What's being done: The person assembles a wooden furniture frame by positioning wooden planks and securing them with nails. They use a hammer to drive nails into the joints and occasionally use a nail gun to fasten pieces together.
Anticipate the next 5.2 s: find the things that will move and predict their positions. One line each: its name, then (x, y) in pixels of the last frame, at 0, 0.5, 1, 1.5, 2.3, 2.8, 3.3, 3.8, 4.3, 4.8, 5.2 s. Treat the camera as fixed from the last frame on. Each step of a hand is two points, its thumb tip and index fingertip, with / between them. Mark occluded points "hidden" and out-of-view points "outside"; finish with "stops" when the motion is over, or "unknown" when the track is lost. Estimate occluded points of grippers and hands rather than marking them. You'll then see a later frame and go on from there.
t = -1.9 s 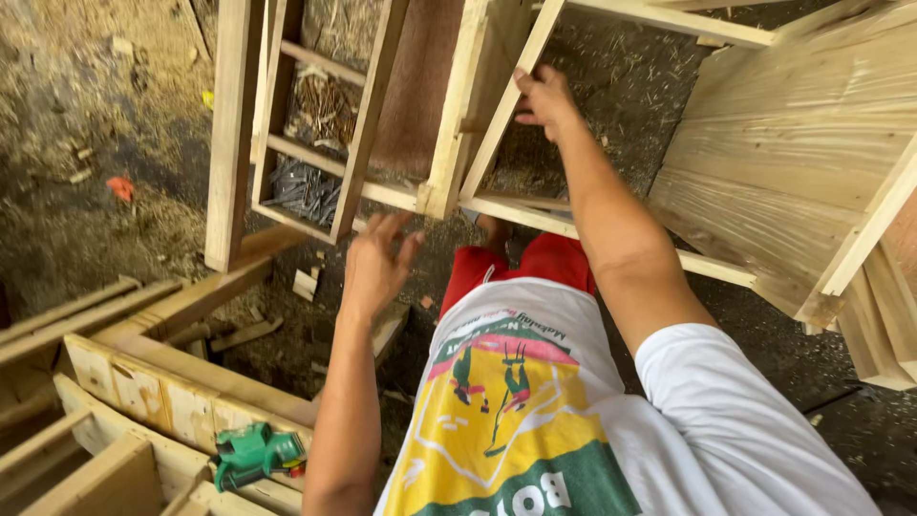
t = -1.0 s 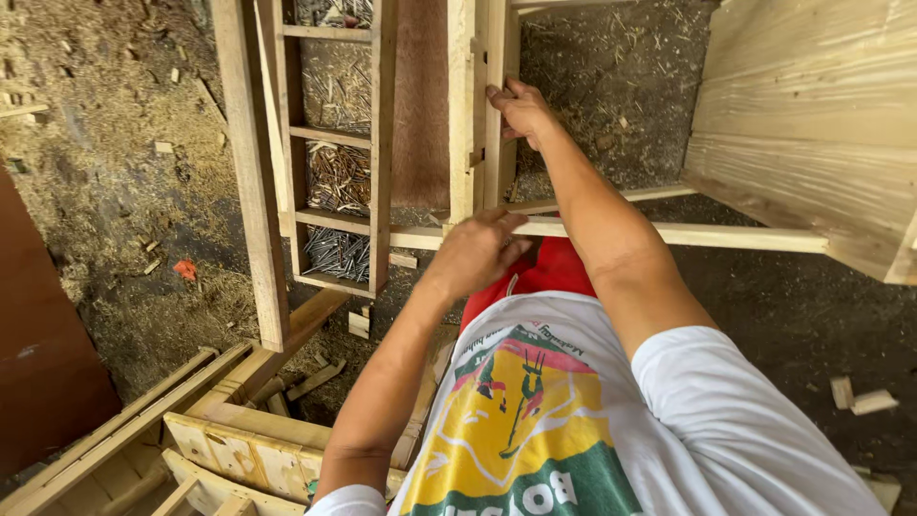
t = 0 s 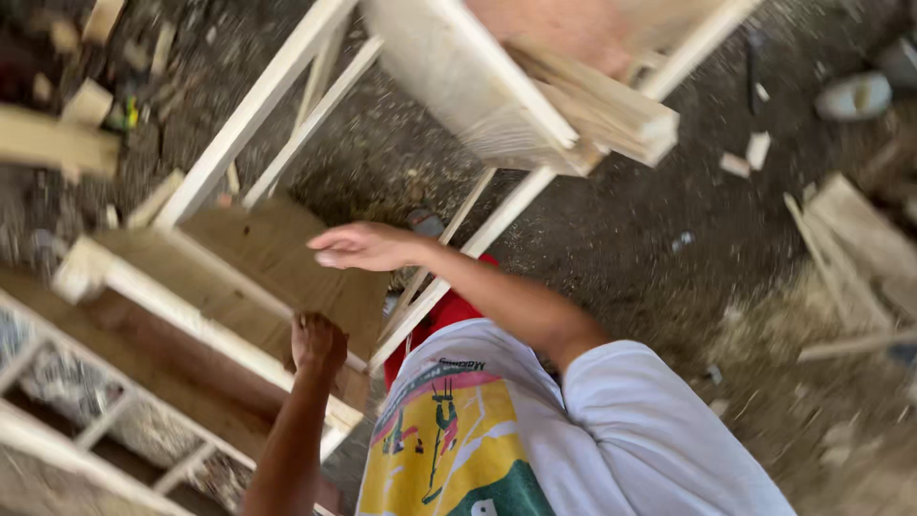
claw hammer with black handle: hidden hidden hidden hidden (791, 43) (779, 38) (741, 123) (616, 241) (476, 275) (417, 258) (345, 246)
pale wooden furniture frame: (372, 186) (364, 183) (356, 199) stops
left hand: (347, 335)/(325, 324) (328, 366)/(319, 327) (346, 350)/(329, 314) (431, 326)/(407, 300) (824, 195)/(808, 191) unknown
right hand: (318, 262)/(301, 246) (569, 324)/(559, 317) (622, 353)/(610, 358) (746, 243)/(739, 240) (759, 109)/(756, 118) (755, 58)/(773, 50) (710, 142)/(718, 150) (613, 249)/(623, 242) (499, 275)/(518, 267) (443, 265)/(466, 269) (378, 259)/(392, 264)

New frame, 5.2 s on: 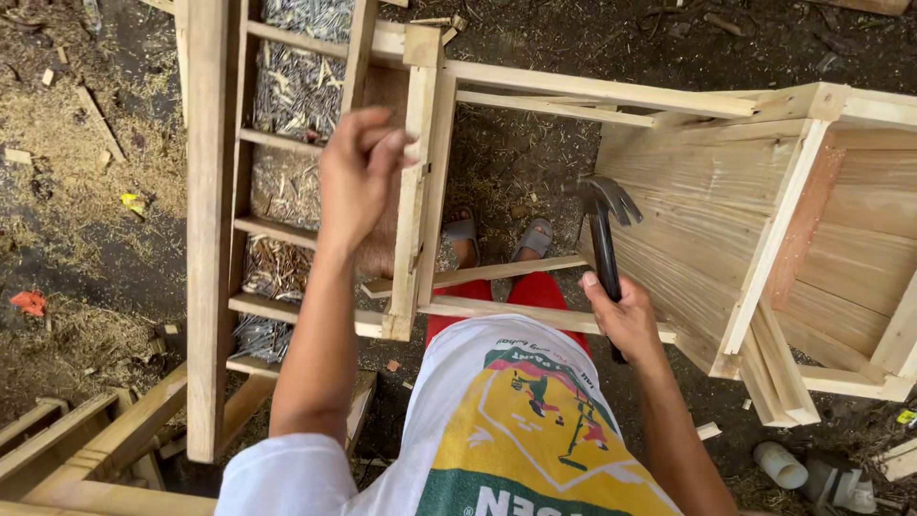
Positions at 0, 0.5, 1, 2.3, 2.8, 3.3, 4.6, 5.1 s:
claw hammer with black handle: (606, 258) (612, 70) (548, 21) (586, 47) (507, 159) (479, 138) outside (591, 2)
small metal nail: (413, 158) (434, 61) (448, 67) hidden hidden hidden hidden hidden
left hand: (391, 137)/(388, 122) (445, 32)/(433, 31) (440, 71)/(444, 72) (475, 222)/(472, 224) (446, 221)/(432, 222) (449, 217)/(447, 199) (451, 214)/(435, 221) (458, 216)/(445, 219)
right hand: (589, 280)/(586, 291) (593, 99)/(582, 98) (535, 51)/(533, 3) (574, 71)/(585, 31) (485, 175)/(492, 151) (467, 170)/(467, 126) outside outside

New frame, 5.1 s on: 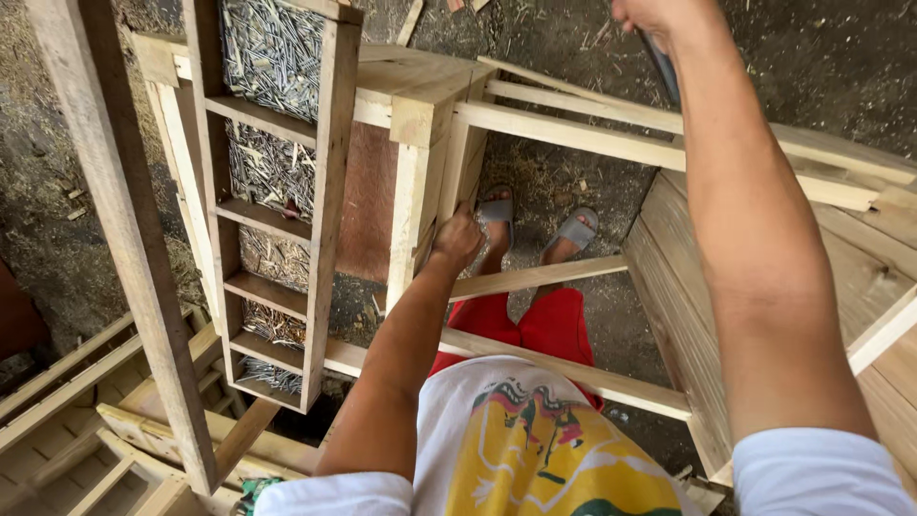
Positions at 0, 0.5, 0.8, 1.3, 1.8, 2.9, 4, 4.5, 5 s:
claw hammer with black handle: (653, 50) (637, 80) (680, 53) (650, 68) (529, 38) (537, 60) (562, 416) (502, 506) (454, 497)
left hand: (474, 241)/(461, 241) (473, 240)/(456, 241) (476, 239)/(462, 238) (472, 239)/(460, 235) (476, 239)/(467, 237) (476, 243)/(473, 229) (304, 249)/(291, 243) (294, 256)/(281, 236) (466, 416)/(469, 408)
right hand: outside outside (555, 31)/(547, 7) outside (527, 48)/(522, 10) (534, 81)/(510, 38) (555, 417)/(557, 411) (503, 507)/(505, 488) (451, 493)/(455, 478)

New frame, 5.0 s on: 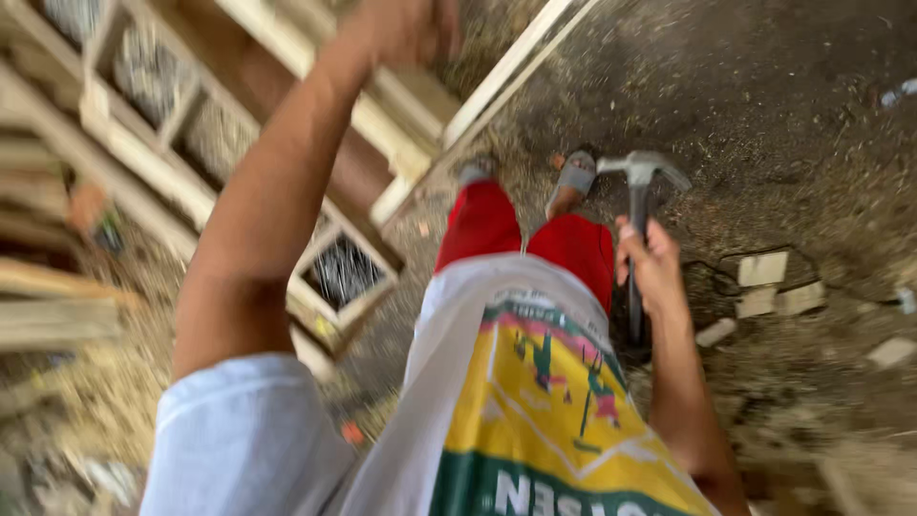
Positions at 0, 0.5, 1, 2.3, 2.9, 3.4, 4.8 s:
claw hammer with black handle: (638, 229) (512, 252) (471, 249) (457, 235) (476, 249) (458, 235) (437, 208)
small metal nail: hidden (473, 150) (452, 160) (455, 161) hidden hidden hidden
left hand: (444, 69)/(441, 62) (466, 152)/(470, 149) (441, 155)/(441, 157) (450, 157)/(453, 155) (427, 152)/(430, 124) (425, 150)/(433, 126) (421, 147)/(432, 135)
right hand: (623, 225)/(617, 216) (500, 247)/(498, 240) (468, 246)/(463, 233) (452, 232)/(442, 233) (474, 243)/(458, 247) (454, 227)/(440, 229) (435, 214)/(421, 220)

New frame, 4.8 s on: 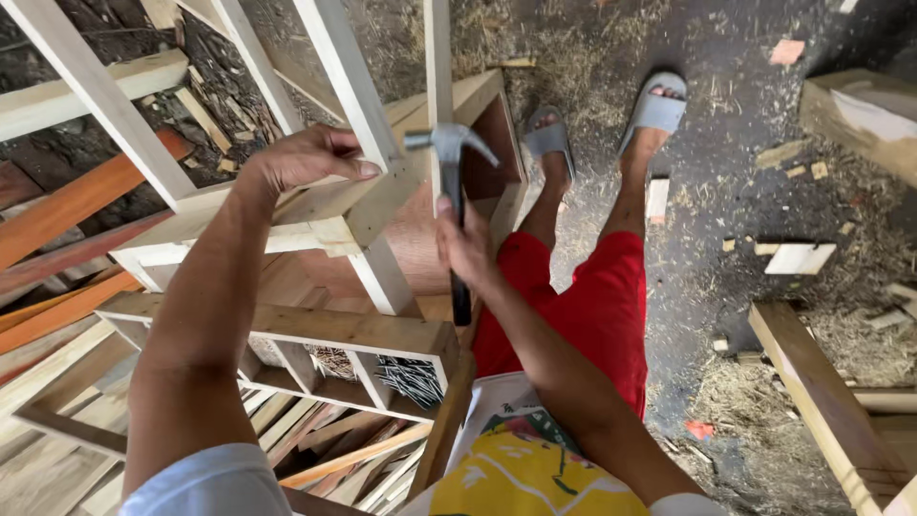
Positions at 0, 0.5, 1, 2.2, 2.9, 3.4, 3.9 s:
claw hammer with black handle: (454, 205) (512, 206) (451, 195) (670, 203) (637, 205) (657, 208) (636, 218)
left hand: (373, 177)/(385, 150) (373, 174)/(382, 151) (375, 175)/(386, 153) (333, 356)/(337, 353) (342, 365)/(332, 354) (336, 399)/(329, 383) (397, 448)/(389, 431)
right hand: (456, 213)/(455, 230) (483, 199)/(470, 219) (434, 206)/(435, 220) (643, 183)/(661, 209) (610, 189)/(629, 216) (634, 185)/(645, 216) (595, 184)/(615, 211)

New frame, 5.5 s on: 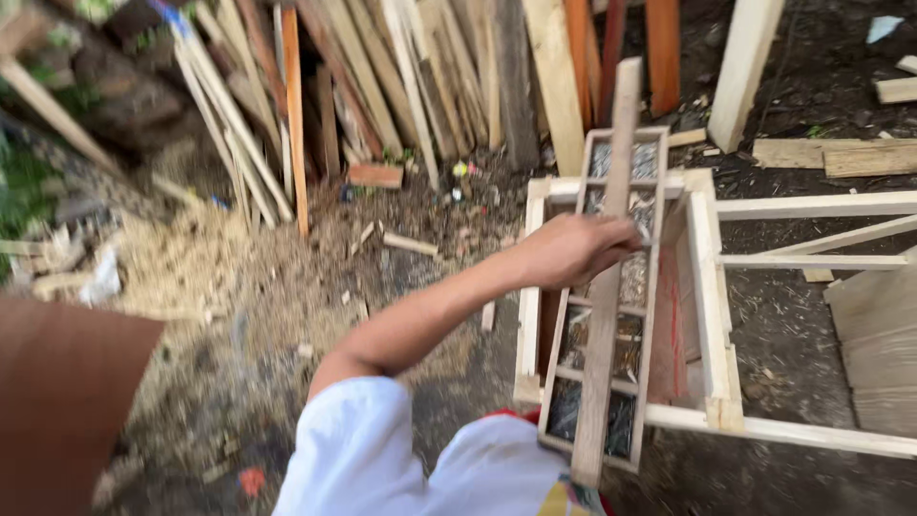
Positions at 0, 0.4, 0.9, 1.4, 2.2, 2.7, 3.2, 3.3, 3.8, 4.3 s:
claw hammer with black handle: hidden outside outside outside outside (665, 487) (666, 497) (666, 490) outside outside
small metal nail: hidden (691, 301) (912, 473) (790, 507) (705, 424) (707, 425) hidden hidden hidden hidden
left hand: (629, 258)/(632, 243) (670, 299)/(676, 284) (913, 463)/(916, 459) (793, 492)/(785, 507) (713, 427)/(712, 420) (710, 427)/(705, 428) (721, 394)/(715, 385) (724, 405)/(715, 393) stops
right hand: (702, 492)/(677, 496) (721, 514)/outside outside outside outside/(676, 507) (675, 489)/(660, 477) (676, 506)/(658, 489) (667, 492)/(649, 480) outside/(649, 506) outside/(638, 513)

